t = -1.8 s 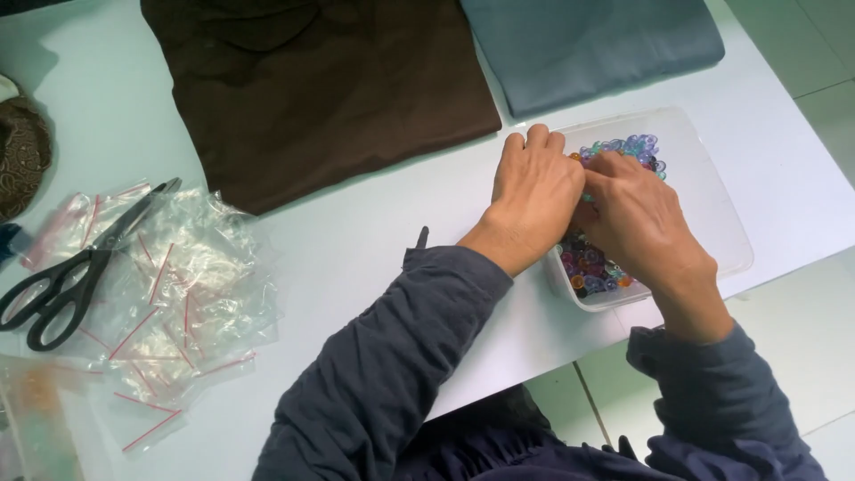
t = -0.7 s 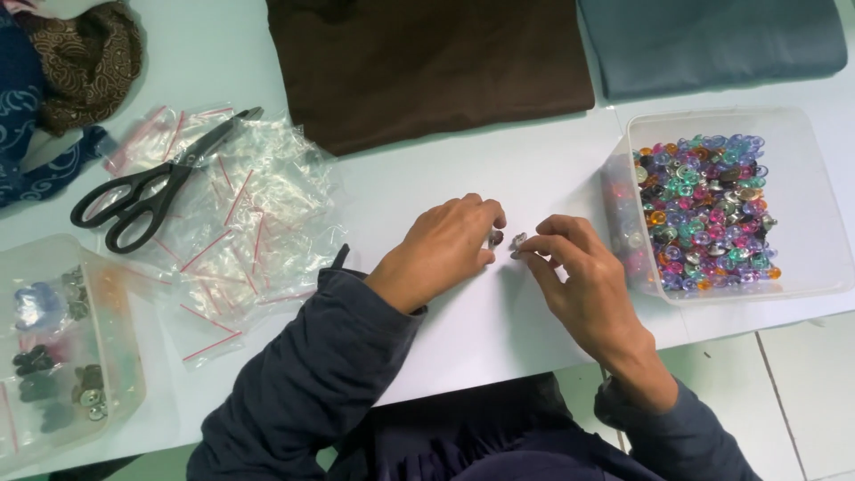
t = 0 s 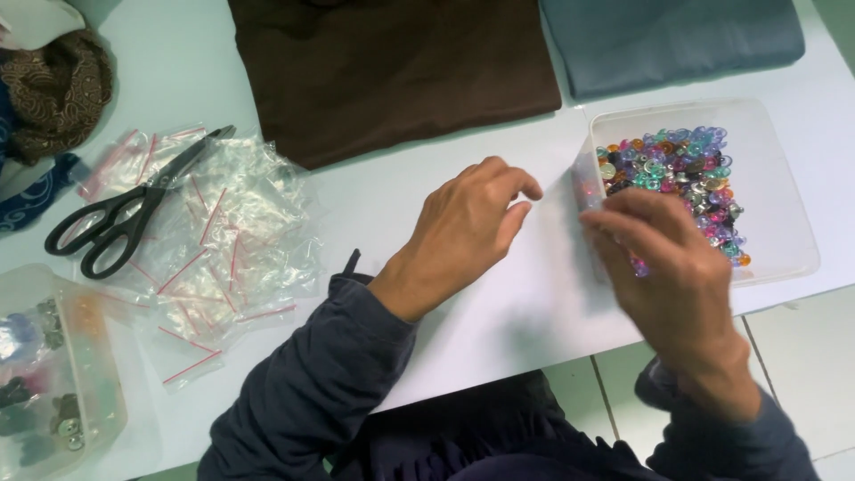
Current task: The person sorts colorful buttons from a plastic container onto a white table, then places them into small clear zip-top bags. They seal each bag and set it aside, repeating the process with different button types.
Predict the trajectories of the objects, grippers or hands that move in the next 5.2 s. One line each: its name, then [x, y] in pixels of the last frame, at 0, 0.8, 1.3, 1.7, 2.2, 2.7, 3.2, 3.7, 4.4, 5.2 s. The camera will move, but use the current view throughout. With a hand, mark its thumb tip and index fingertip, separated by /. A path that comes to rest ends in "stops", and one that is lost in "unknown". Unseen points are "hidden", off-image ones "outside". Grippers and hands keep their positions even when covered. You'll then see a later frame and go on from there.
left hand: [518, 208]/[528, 194] [611, 171]/[612, 167] [604, 178]/[590, 171] [485, 265]/[495, 219] [484, 252]/[488, 216] [659, 262]/[651, 243] [630, 185]/[665, 165] [630, 229]/[638, 209] [653, 211]/[640, 204] [480, 239]/[490, 237]
right hand: [597, 230]/[589, 215] [633, 179]/[633, 173] [620, 184]/[621, 178] [514, 256]/[511, 249] [507, 248]/[504, 227] [679, 261]/[684, 242] [709, 185]/[719, 152] [687, 224]/[682, 208] [668, 212]/[673, 202] [515, 243]/[511, 235]

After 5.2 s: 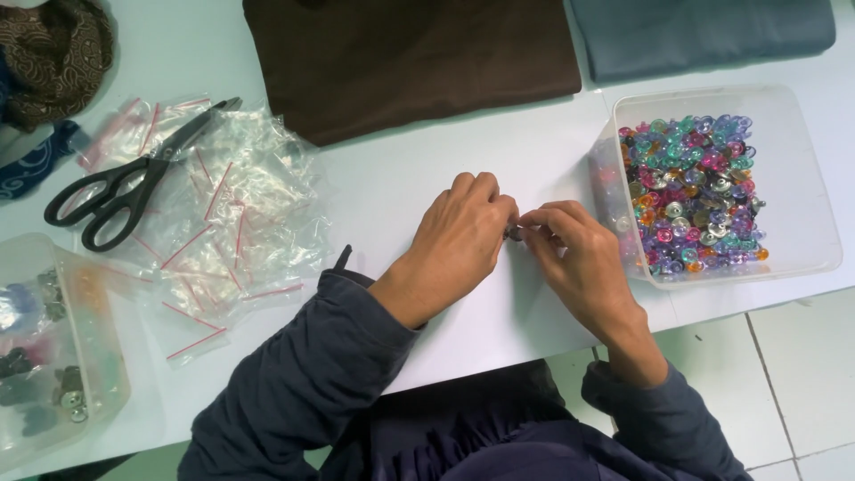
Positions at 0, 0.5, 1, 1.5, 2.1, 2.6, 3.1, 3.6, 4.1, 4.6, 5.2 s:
left hand: [494, 226]/[504, 224] [628, 234]/[627, 224] [662, 215]/[670, 218] [640, 202]/[650, 209] [634, 221]/[623, 224] [488, 241]/[489, 242] [593, 239]/[599, 223] [669, 231]/[686, 228] [664, 199]/[679, 195] [707, 195]/[696, 209] [590, 242]/[586, 230]
right hand: [529, 231]/[525, 223] [664, 243]/[666, 225] [720, 228]/[705, 240] [695, 229]/[695, 234] [649, 234]/[661, 218] [519, 246]/[519, 242] [636, 243]/[643, 219] [729, 226]/[715, 219] [726, 202]/[719, 200] [755, 189]/[741, 186] [621, 235]/[631, 220]

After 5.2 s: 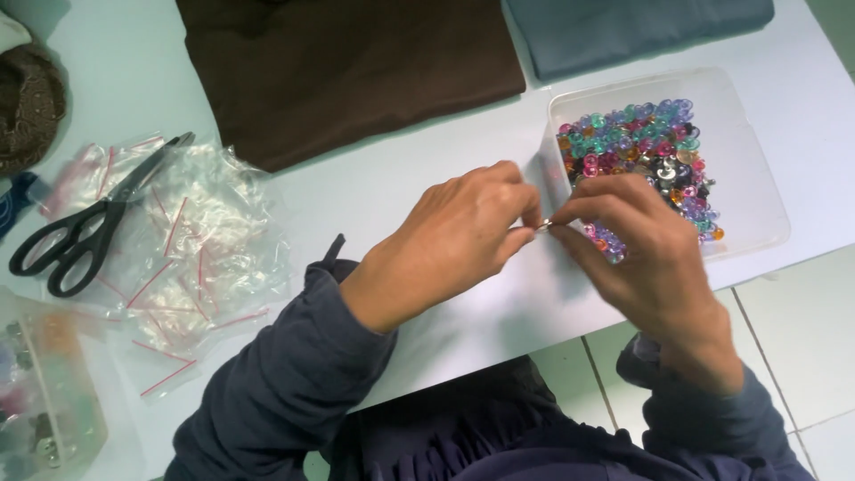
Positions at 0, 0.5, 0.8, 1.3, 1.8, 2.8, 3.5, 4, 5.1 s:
left hand: [530, 240]/[525, 228] [456, 254]/[456, 245] [510, 236]/[510, 227] [620, 210]/[636, 173] [614, 197]/[625, 183] [625, 191]/[611, 182] [445, 236]/[451, 232] [563, 227]/[566, 207] [619, 193]/[631, 170]
right hand: [556, 231]/[562, 215] [488, 242]/[481, 233] [532, 256]/[523, 247] [689, 198]/[688, 156] [668, 185]/[658, 174] [639, 195]/[646, 184] [476, 231]/[473, 227] [594, 238]/[590, 216] [686, 177]/[667, 166]

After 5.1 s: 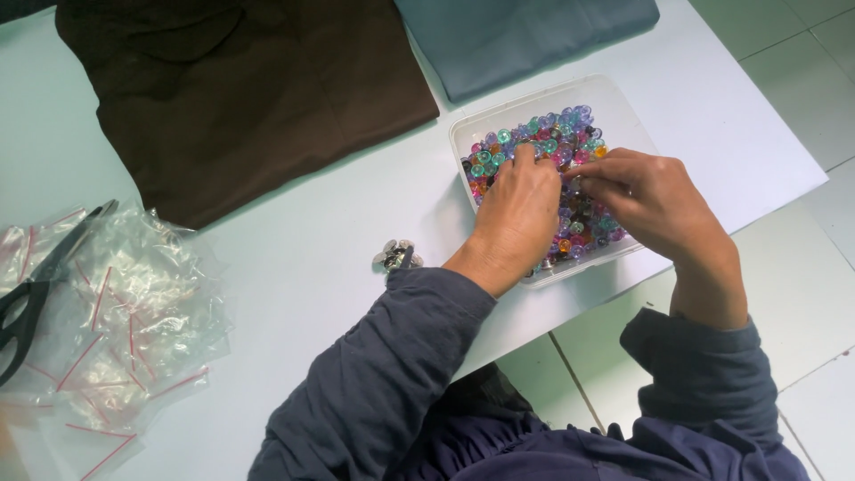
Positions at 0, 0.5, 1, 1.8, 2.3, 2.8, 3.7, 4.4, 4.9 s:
left hand: [537, 205]/[544, 182] [537, 205]/[517, 200] [361, 274]/[368, 268] [592, 291]/[535, 290] [584, 208]/[526, 203] [562, 192]/[559, 188] [371, 290]/[372, 258] [392, 293]/[387, 259] [395, 294]/[383, 259]
right hand: [587, 185]/[571, 175] [544, 199]/[544, 185] [397, 266]/[389, 260] [628, 242]/[570, 244] [616, 176]/[562, 168] [607, 197]/[594, 208] [410, 270]/[394, 269] [402, 284]/[399, 248] [400, 286]/[397, 252]

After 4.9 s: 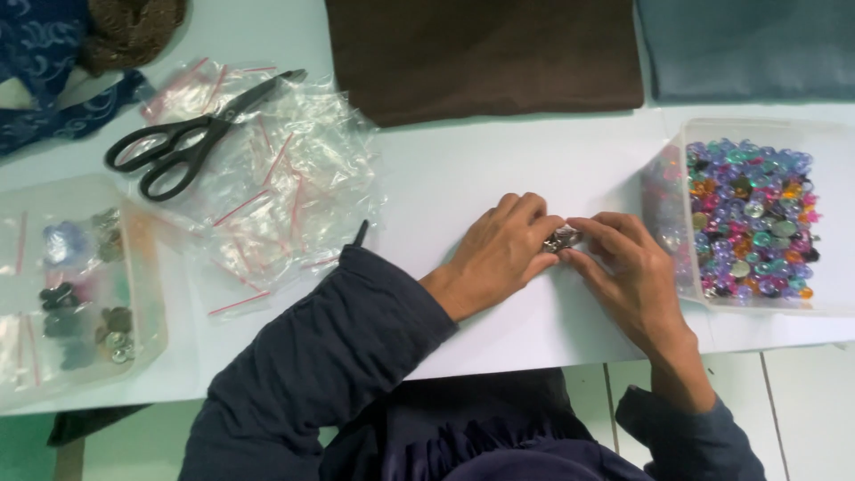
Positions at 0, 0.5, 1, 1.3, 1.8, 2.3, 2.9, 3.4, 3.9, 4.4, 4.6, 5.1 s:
small clear zip-top bag: hidden hidden [259, 233] [285, 217] [328, 225] [503, 198] [498, 208] [498, 224] [465, 180] [491, 214] [499, 220] [481, 203]
silver metal button: hidden hidden hidden hidden hidden hidden hidden hidden hidden [547, 212] [475, 220] [464, 212]
left hand: [552, 261]/[554, 223] [430, 259]/[427, 220] [278, 242]/[268, 220] [283, 226]/[277, 222] [304, 212]/[296, 206] [485, 206]/[475, 234] [537, 257]/[494, 146] [538, 254]/[515, 184] [496, 206]/[473, 147] [518, 244]/[507, 179] [527, 253]/[517, 188] [513, 231]/[495, 165]
right hand: [564, 255]/[574, 223] [443, 259]/[438, 220] [341, 188]/[343, 157] [345, 183]/[343, 173] [365, 196]/[349, 154] [530, 201]/[528, 188] [530, 223]/[530, 221] [529, 248]/[533, 240] [517, 254]/[525, 226] [552, 219]/[555, 201] [563, 199]/[564, 187] [538, 233]/[545, 224]

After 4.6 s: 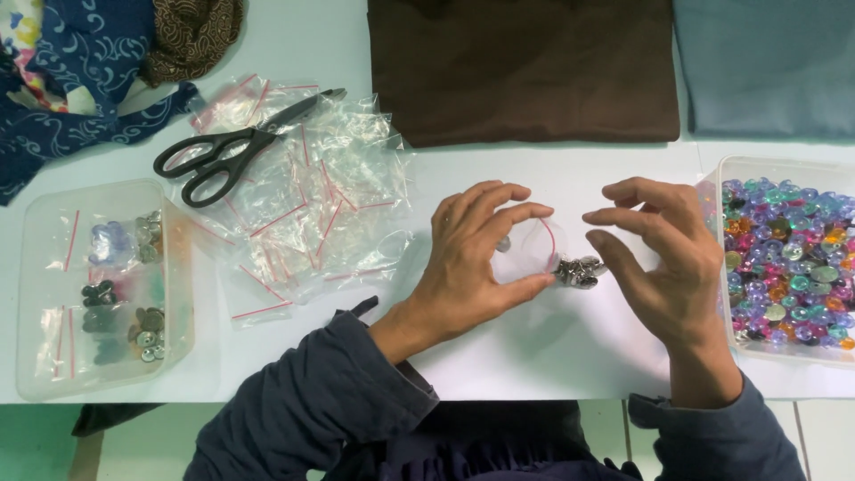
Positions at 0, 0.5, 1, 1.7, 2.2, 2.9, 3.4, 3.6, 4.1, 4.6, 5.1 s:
small clear zip-top bag: [526, 246] [510, 228] [488, 196] [509, 215] [525, 252] [486, 194] [529, 253] [506, 211] [522, 241] [513, 207] [530, 257]
silver metal button: [502, 244] [491, 236] [482, 217] hidden hidden hidden hidden hidden hidden hidden hidden
left hand: [553, 281]/[546, 216] [540, 258]/[525, 193] [515, 231]/[479, 159] [538, 247]/[516, 183] [546, 282]/[545, 222] [515, 223]/[488, 161] [554, 290]/[549, 222] [537, 244]/[514, 182] [550, 270]/[540, 209] [533, 240]/[511, 181] [556, 285]/[552, 228]
right hand: [592, 229]/[594, 218] [563, 260]/[570, 251] [566, 275]/[561, 262] [579, 235]/[583, 227] [570, 248]/[574, 239] [560, 287]/[570, 270] [585, 236]/[587, 225] [600, 236]/[584, 214] [600, 242]/[581, 216] [579, 246]/[571, 222] [593, 235]/[581, 225]

